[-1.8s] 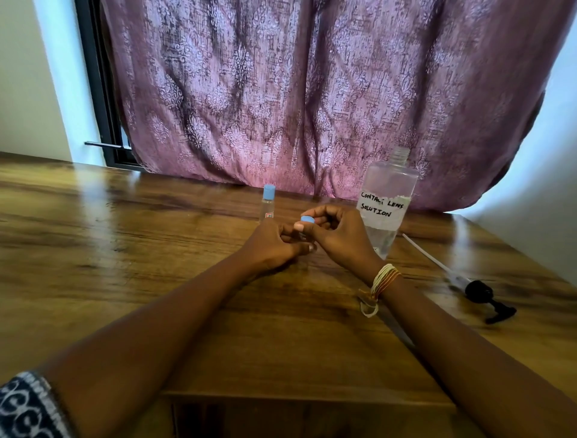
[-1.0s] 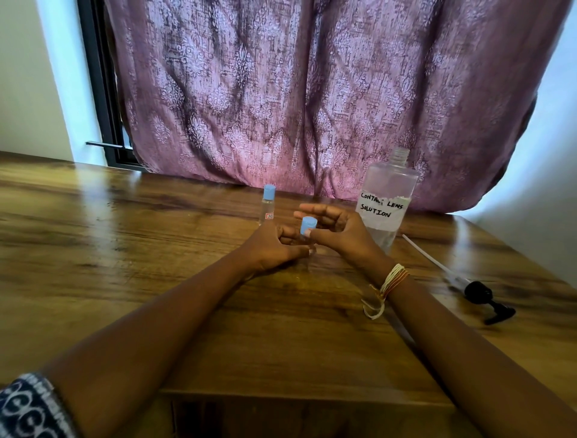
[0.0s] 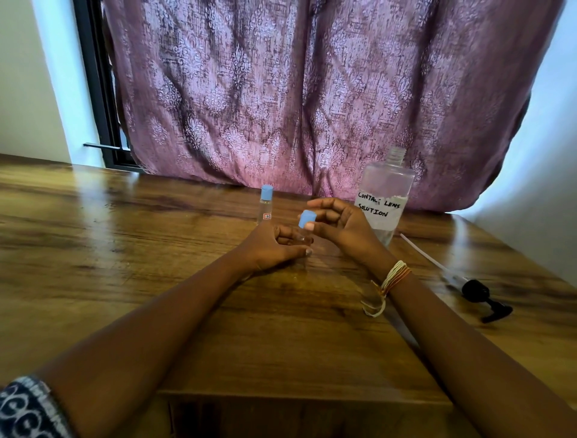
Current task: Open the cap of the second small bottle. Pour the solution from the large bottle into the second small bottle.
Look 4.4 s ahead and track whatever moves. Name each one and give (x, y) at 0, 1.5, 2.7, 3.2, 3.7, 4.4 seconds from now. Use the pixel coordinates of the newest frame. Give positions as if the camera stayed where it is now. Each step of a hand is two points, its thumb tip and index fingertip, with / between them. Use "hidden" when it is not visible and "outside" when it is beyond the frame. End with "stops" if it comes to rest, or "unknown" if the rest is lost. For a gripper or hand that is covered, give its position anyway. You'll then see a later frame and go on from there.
small blue cap: (307, 219) (310, 238) stops
large clear labeled solution bottle: (382, 204) (382, 204) (349, 219) (356, 219) (359, 217) (360, 214)
left hand: (309, 252)/(310, 242) (303, 248)/(304, 238) (306, 239)/(310, 231) stops
right hand: (307, 228)/(308, 207) (376, 188)/(419, 175) (337, 234)/(334, 195) (339, 227)/(331, 195) (343, 222)/(331, 194) (343, 219)/(333, 192)

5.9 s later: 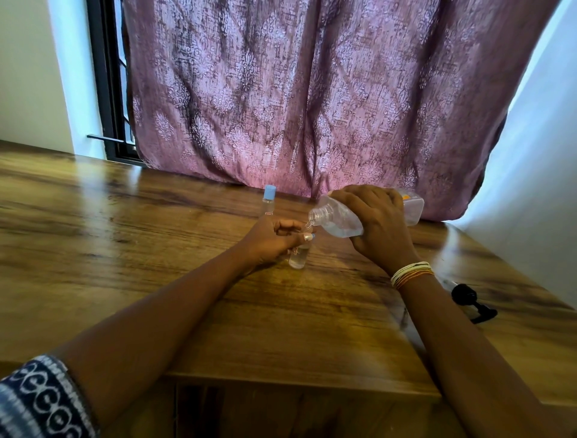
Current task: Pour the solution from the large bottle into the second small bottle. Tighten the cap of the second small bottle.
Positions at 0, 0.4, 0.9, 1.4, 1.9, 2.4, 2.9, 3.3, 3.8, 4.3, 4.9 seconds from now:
small blue cap: (313, 237) (313, 237) (313, 237) (313, 237) (313, 237) (313, 237) (311, 242) (321, 212) (307, 215) stops
large clear labeled solution bottle: (362, 215) (362, 214) (359, 216) (355, 208) (361, 206) (365, 200) stops
left hand: (305, 239)/(309, 233) (309, 240)/(309, 233) (306, 238)/(309, 231) (308, 238)/(314, 230) (309, 237)/(314, 230) (305, 235)/(311, 229) (305, 235)/(310, 227) (304, 236)/(310, 227) (305, 238)/(309, 232) (303, 251)/(305, 240) (303, 250)/(306, 242)
right hand: (343, 218)/(335, 193) (342, 218)/(335, 194) (340, 222)/(333, 196) (340, 214)/(359, 176) (352, 199)/(370, 174) (352, 196)/(372, 174) (316, 249)/(298, 235) (312, 213)/(313, 211) (308, 217)/(306, 201) (301, 223)/(302, 209) (296, 228)/(301, 207)

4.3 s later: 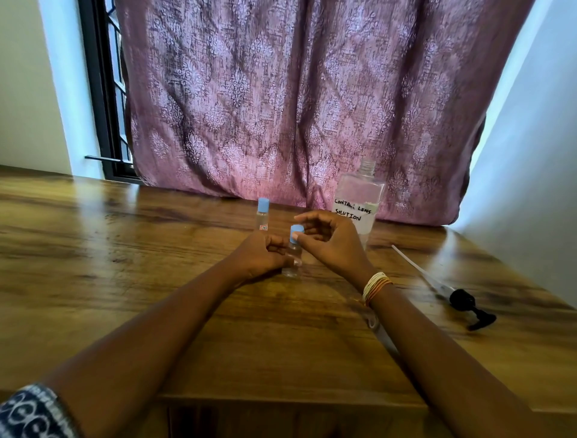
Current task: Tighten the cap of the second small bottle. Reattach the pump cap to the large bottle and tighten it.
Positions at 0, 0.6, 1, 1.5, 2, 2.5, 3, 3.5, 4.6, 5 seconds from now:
small clear bottle: (292, 259) (293, 258) (292, 257) (293, 257) (293, 257) (292, 257) (291, 259) (285, 232) hidden hidden
small blue cap: (297, 233) (299, 232) (298, 232) (298, 233) (297, 234) (296, 235) (296, 234) (290, 211) stops
black pump cap with tube: (459, 299) (459, 299) (459, 299) (459, 299) (459, 299) (459, 299) (459, 299) (459, 299) (451, 289) (447, 251)
left hand: (297, 263)/(300, 251) (297, 262)/(300, 254) (298, 262)/(302, 252) (298, 262)/(303, 251) (298, 262)/(303, 249) (296, 261)/(302, 249) (284, 274)/(283, 245) (271, 261)/(269, 252) (370, 179)/(334, 161) (389, 177)/(365, 179)
right hand: (294, 235)/(295, 221) (289, 241)/(294, 219) (296, 242)/(298, 216) (294, 244)/(299, 213) (296, 240)/(297, 212) (300, 237)/(297, 221) (291, 259)/(292, 234) (278, 238)/(287, 225) (432, 300)/(445, 285) (421, 253)/(435, 252)

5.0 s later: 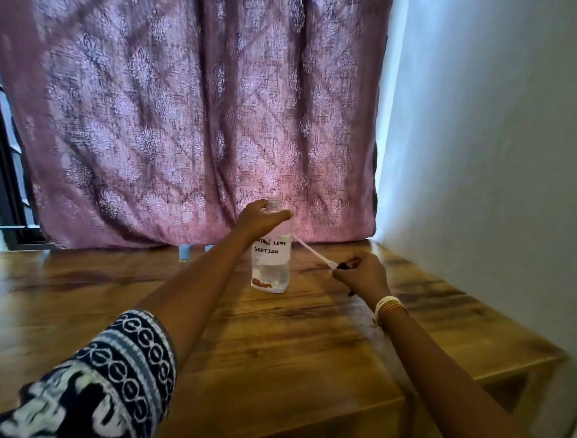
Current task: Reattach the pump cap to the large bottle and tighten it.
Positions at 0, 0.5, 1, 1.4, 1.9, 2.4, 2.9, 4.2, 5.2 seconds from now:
large clear labeled solution bottle: (271, 248) (242, 261) (225, 272) (222, 273) (224, 273) (223, 273) (224, 274) (228, 271) (242, 243)
black pump cap with tube: (342, 268) (332, 210) (302, 116) (267, 85) (218, 178) (213, 206) (214, 206) (217, 211) (236, 195)
left hand: (292, 210)/(277, 213) (256, 207)/(244, 221) (244, 215)/(230, 219) (245, 214)/(235, 226) (246, 216)/(235, 233) (245, 223)/(231, 228) (245, 224)/(233, 226) (230, 290)/(212, 251) (198, 305)/(201, 300)
right hand: (332, 272)/(343, 269) (328, 206)/(335, 203) (303, 103)/(304, 109) (261, 70)/(270, 84) (219, 181)/(226, 180) (208, 206)/(214, 202) (219, 217)/(216, 203) (230, 222)/(232, 227) (231, 289)/(252, 261)

